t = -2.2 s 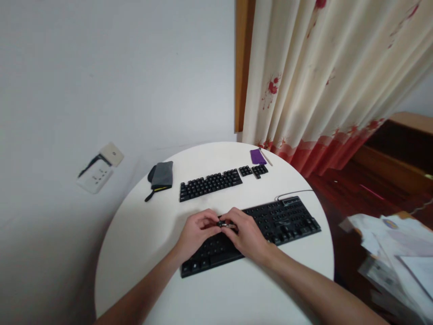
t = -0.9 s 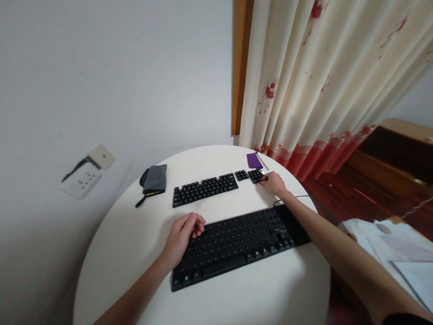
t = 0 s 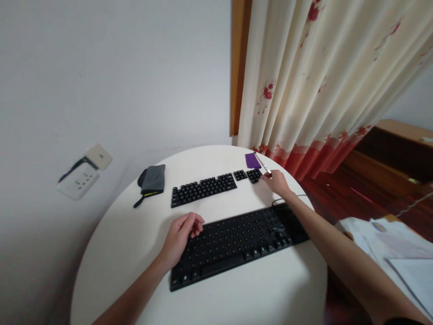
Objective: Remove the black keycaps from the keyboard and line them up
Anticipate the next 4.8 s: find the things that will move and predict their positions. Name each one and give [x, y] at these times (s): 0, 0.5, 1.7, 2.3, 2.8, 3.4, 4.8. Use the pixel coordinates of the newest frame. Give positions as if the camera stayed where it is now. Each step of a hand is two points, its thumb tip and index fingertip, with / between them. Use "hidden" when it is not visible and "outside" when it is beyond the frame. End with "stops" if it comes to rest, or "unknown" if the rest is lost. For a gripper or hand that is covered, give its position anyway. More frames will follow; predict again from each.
wire keycap puller with black handle: [268, 174] [297, 220] [296, 221] [235, 220] [232, 232] [234, 226] [253, 185]
black keycap: hidden hidden hidden [215, 231] [211, 238] [213, 234] [244, 188]
left hand: [196, 214]/[202, 225] [197, 214]/[202, 224] [197, 213]/[202, 223] [213, 238]/[217, 221] [214, 237]/[216, 230] [217, 239]/[217, 233] [197, 216]/[204, 220]
right hand: [263, 176]/[263, 178] [292, 212]/[292, 225] [288, 214]/[288, 227] [224, 216]/[225, 231] [220, 229]/[220, 242] [226, 221]/[223, 235] [247, 190]/[247, 188]

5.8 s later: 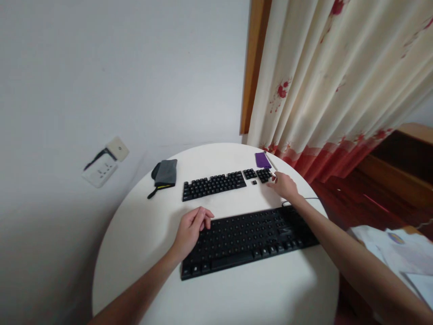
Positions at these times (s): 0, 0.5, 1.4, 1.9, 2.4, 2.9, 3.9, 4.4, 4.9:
wire keycap puller with black handle: [274, 178] [271, 178] [335, 216] [325, 223] [323, 227] [330, 222] [245, 225] [245, 232] [247, 224]
left hand: [206, 209]/[212, 219] [208, 209]/[212, 220] [208, 209]/[212, 218] [208, 208]/[212, 217] [208, 209]/[212, 218] [209, 209]/[213, 218] [225, 232]/[227, 223] [227, 235]/[229, 230] [226, 232]/[227, 226]
right hand: [268, 184]/[272, 181] [264, 183]/[271, 182] [339, 205]/[329, 214] [321, 215]/[322, 228] [312, 222]/[313, 225] [323, 214]/[323, 228] [234, 223]/[231, 232] [234, 230]/[231, 238] [240, 220]/[238, 229]

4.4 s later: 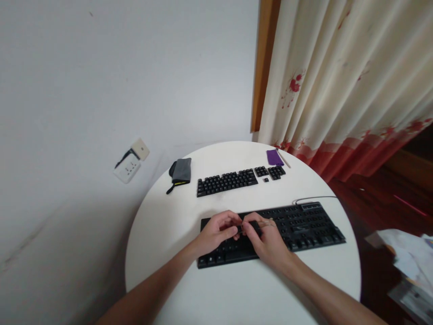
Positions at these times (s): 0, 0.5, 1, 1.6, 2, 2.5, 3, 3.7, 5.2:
wire keycap puller with black handle: [256, 227] [259, 219] [250, 226] [290, 178] [290, 174] [290, 174] [289, 173] [347, 222] [348, 200]
black keycap: [239, 229] [237, 222] [236, 222] [281, 178] [285, 177] stops
left hand: [239, 228]/[241, 224] [238, 226]/[239, 220] [237, 228]/[233, 220] [224, 207]/[229, 216] [222, 206]/[227, 216] [223, 206]/[227, 216] [223, 206]/[227, 217] [220, 204]/[225, 214] [220, 203]/[224, 212]
right hand: [245, 224]/[243, 231] [252, 215]/[250, 224] [242, 228]/[236, 222] [281, 182]/[282, 180] [287, 181]/[286, 178] [286, 179]/[286, 178] [285, 179]/[285, 178] [334, 219]/[341, 229] [335, 196]/[334, 199]

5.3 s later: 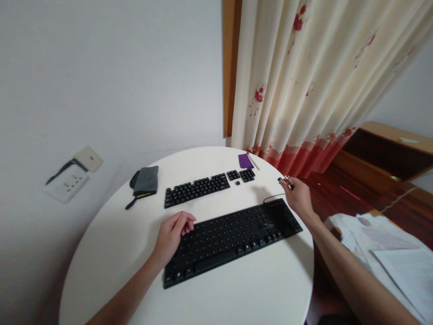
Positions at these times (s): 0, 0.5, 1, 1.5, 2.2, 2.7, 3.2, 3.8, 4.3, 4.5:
wire keycap puller with black handle: [289, 184] [262, 177] [262, 178] [261, 179] [262, 178] [240, 189] [214, 230] [194, 262] [189, 269] [180, 272]
black keycap: [280, 180] [258, 178] [257, 179] stops
left hand: [188, 213]/[194, 223] [187, 213]/[193, 223] [187, 214]/[193, 223] [187, 214]/[194, 223] [187, 213]/[193, 222] [171, 206]/[179, 213] [179, 210]/[186, 216] [188, 214]/[194, 221] [193, 219]/[199, 226] [193, 220]/[200, 225]
right hand: [282, 181]/[282, 184] [260, 179]/[261, 181] [258, 181]/[261, 183] [260, 184]/[260, 184] [260, 184]/[260, 182] [242, 177]/[232, 185] [210, 224]/[211, 233] [185, 271]/[183, 269] [175, 278]/[180, 280] [167, 283]/[171, 288]

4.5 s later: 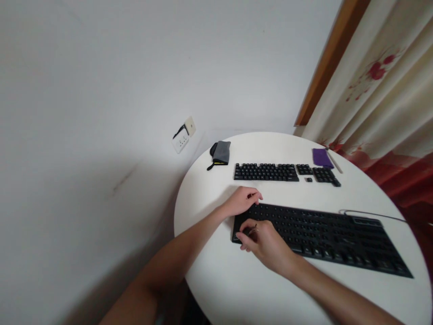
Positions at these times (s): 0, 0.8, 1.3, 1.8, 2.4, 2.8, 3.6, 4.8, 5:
wire keycap puller with black handle: [248, 232] [254, 237] [278, 216] [284, 214] [289, 209] [298, 209] [294, 209] [287, 210] [287, 210]
black keycap: [235, 237] [238, 238] [256, 212] [263, 207] [264, 201] [260, 201] [234, 183] stops
left hand: [260, 195]/[263, 202] [259, 196]/[262, 203] [261, 189]/[265, 195] [270, 208]/[271, 209] [266, 209]/[267, 203] [261, 199]/[263, 199] [235, 186]/[234, 184] [234, 185]/[229, 179] [234, 185]/[229, 179]
right hand: [238, 235]/[239, 240] [246, 238]/[245, 246] [268, 211]/[265, 218] [274, 209]/[269, 214] [284, 204]/[277, 209] [292, 201]/[287, 204] [289, 201]/[283, 205] [281, 204]/[276, 210] [280, 204]/[275, 210]

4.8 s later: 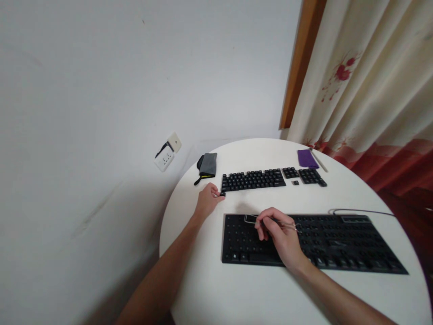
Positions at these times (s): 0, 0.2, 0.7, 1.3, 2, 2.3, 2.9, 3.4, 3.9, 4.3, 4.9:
wire keycap puller with black handle: [270, 222] [270, 223] [269, 223] [254, 243] [236, 246] [235, 251] [252, 242] [275, 223] [275, 225] stops
black keycap: [235, 256] [235, 256] [235, 256] [235, 256] hidden hidden [235, 252] [253, 220] [237, 195] [229, 194] [229, 193]
left hand: [223, 198]/[217, 192] [223, 198]/[217, 192] [224, 197]/[218, 193] [225, 192]/[218, 193] [247, 219]/[248, 215] [247, 221]/[249, 215] [247, 220]/[250, 216] [255, 226]/[258, 218] [237, 198]/[236, 193] [230, 196]/[230, 193] [229, 196]/[226, 181]
right hand: [263, 216]/[259, 224] [263, 217]/[258, 224] [261, 218]/[257, 225] [247, 234]/[249, 249] [232, 245]/[236, 260] [230, 251]/[232, 264] [242, 237]/[243, 252] [267, 213]/[261, 224] [264, 216]/[259, 226] [263, 218]/[257, 228] [262, 219]/[257, 229]

